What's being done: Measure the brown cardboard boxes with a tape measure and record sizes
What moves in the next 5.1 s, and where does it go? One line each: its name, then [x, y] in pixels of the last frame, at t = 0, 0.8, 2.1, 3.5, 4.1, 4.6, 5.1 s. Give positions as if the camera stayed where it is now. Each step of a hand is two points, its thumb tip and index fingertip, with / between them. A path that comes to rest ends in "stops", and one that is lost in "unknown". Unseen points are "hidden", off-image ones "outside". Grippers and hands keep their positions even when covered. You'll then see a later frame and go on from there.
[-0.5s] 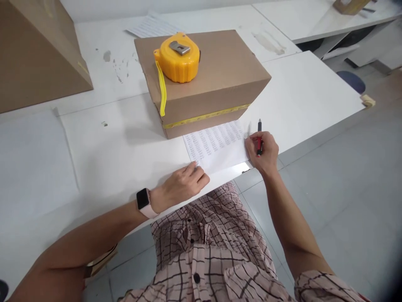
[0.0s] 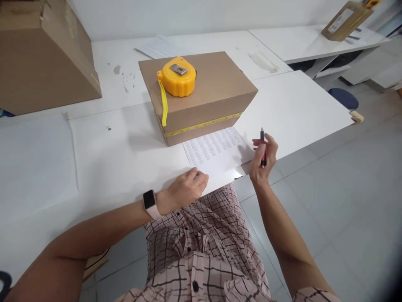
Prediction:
red and black pen: [263, 149] [230, 150] [227, 154] [229, 151] stops
left hand: [202, 178]/[206, 177] [211, 189]/[214, 174] [210, 185]/[214, 176] stops
right hand: [262, 146]/[262, 135] [206, 156]/[210, 157] [207, 159]/[214, 163] [210, 158]/[216, 161] stops

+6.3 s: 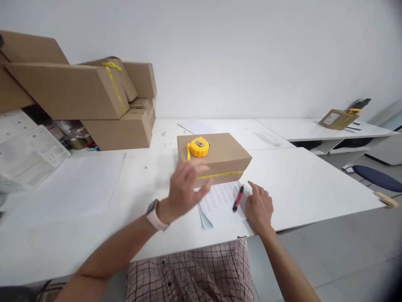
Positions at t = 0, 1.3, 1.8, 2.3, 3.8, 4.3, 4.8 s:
yellow tape measure: [199, 148] [177, 137] [162, 147] [163, 147] [223, 210] [177, 178] [191, 174]
brown cardboard box with yellow tape: [214, 158] [214, 158] [214, 158] [214, 158] [214, 158] [210, 159] [206, 144]
left hand: [209, 180]/[208, 171] [178, 127]/[182, 131] [164, 137]/[168, 141] [165, 137]/[168, 142] [236, 216]/[227, 193] [181, 179]/[176, 167] [195, 177]/[192, 162]
right hand: [254, 196]/[248, 183] [237, 129]/[242, 130] [231, 144]/[233, 143] [230, 143]/[234, 146] [227, 116]/[220, 126] [237, 137]/[231, 142] [219, 122]/[218, 129]

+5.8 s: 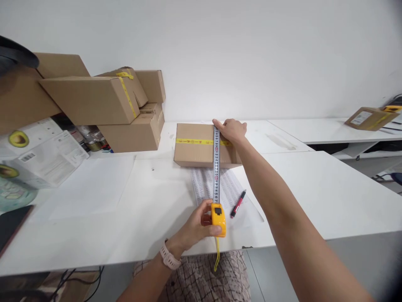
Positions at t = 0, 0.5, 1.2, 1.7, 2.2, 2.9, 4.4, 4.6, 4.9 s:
red and black pen: [238, 204] [238, 204] [238, 204] [238, 204] [239, 204] [239, 204] [256, 214] [258, 214] [282, 233]
yellow tape measure: [218, 221] [218, 221] [214, 247] [217, 251] [217, 254] [215, 253] [200, 153] stops
brown cardboard box with yellow tape: [207, 146] [207, 146] [205, 163] [213, 165] stops
left hand: [223, 230]/[219, 208] [223, 231]/[218, 206] [218, 269]/[214, 225] [222, 277]/[219, 231] [220, 283]/[216, 229] [217, 284]/[215, 238] unknown
right hand: [214, 121]/[222, 133] [215, 119]/[222, 132] [226, 143]/[226, 145] [274, 133]/[242, 142] [248, 183]/[251, 198] [233, 201]/[239, 202] [252, 210]/[249, 210] [256, 210]/[253, 200] [263, 212]/[268, 218]

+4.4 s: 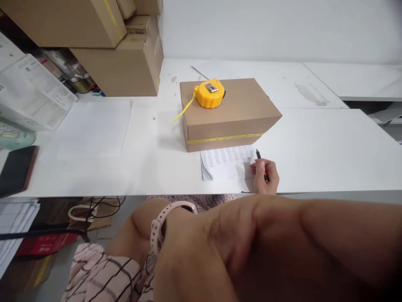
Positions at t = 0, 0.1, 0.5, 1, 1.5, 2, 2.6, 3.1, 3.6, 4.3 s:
red and black pen: [263, 166] [265, 166] [286, 182] [235, 165] [235, 165] [235, 166] [236, 165] stops
right hand: [260, 163]/[255, 162] [264, 163]/[262, 154] [271, 164]/[275, 170] [215, 159]/[217, 161] [215, 162]/[222, 169] stops

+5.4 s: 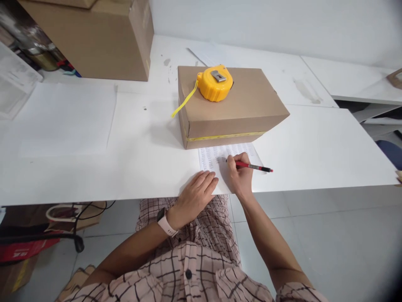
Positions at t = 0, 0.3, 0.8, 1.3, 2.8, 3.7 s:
red and black pen: [251, 166] [247, 163] [238, 158] stops
yellow tape measure: [215, 83] [215, 83] [220, 78] [245, 72] [137, 80] [133, 84]
left hand: [214, 192]/[219, 180] [220, 187]/[223, 176] [227, 96]/[216, 53] [260, 43]/[243, 47] [132, 62]/[140, 68] [126, 66]/[137, 76]
right hand: [230, 156]/[233, 164] [245, 161]/[243, 152] [263, 157]/[261, 147] [297, 57]/[271, 69] [258, 75]/[258, 82] [251, 86]/[255, 96]

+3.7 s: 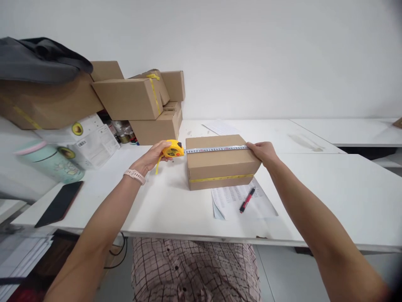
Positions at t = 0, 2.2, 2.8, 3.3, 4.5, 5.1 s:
yellow tape measure: [173, 149] [186, 155] [226, 207] [232, 210] [228, 217] [231, 226]
brown cardboard box with yellow tape: [222, 162] hidden [220, 144] [218, 144] [218, 147] [228, 155]
left hand: [173, 143]/[176, 145] [192, 152]/[189, 147] [235, 212]/[227, 193] [241, 220]/[230, 197] [238, 231]/[227, 203] [240, 244]/[231, 211]

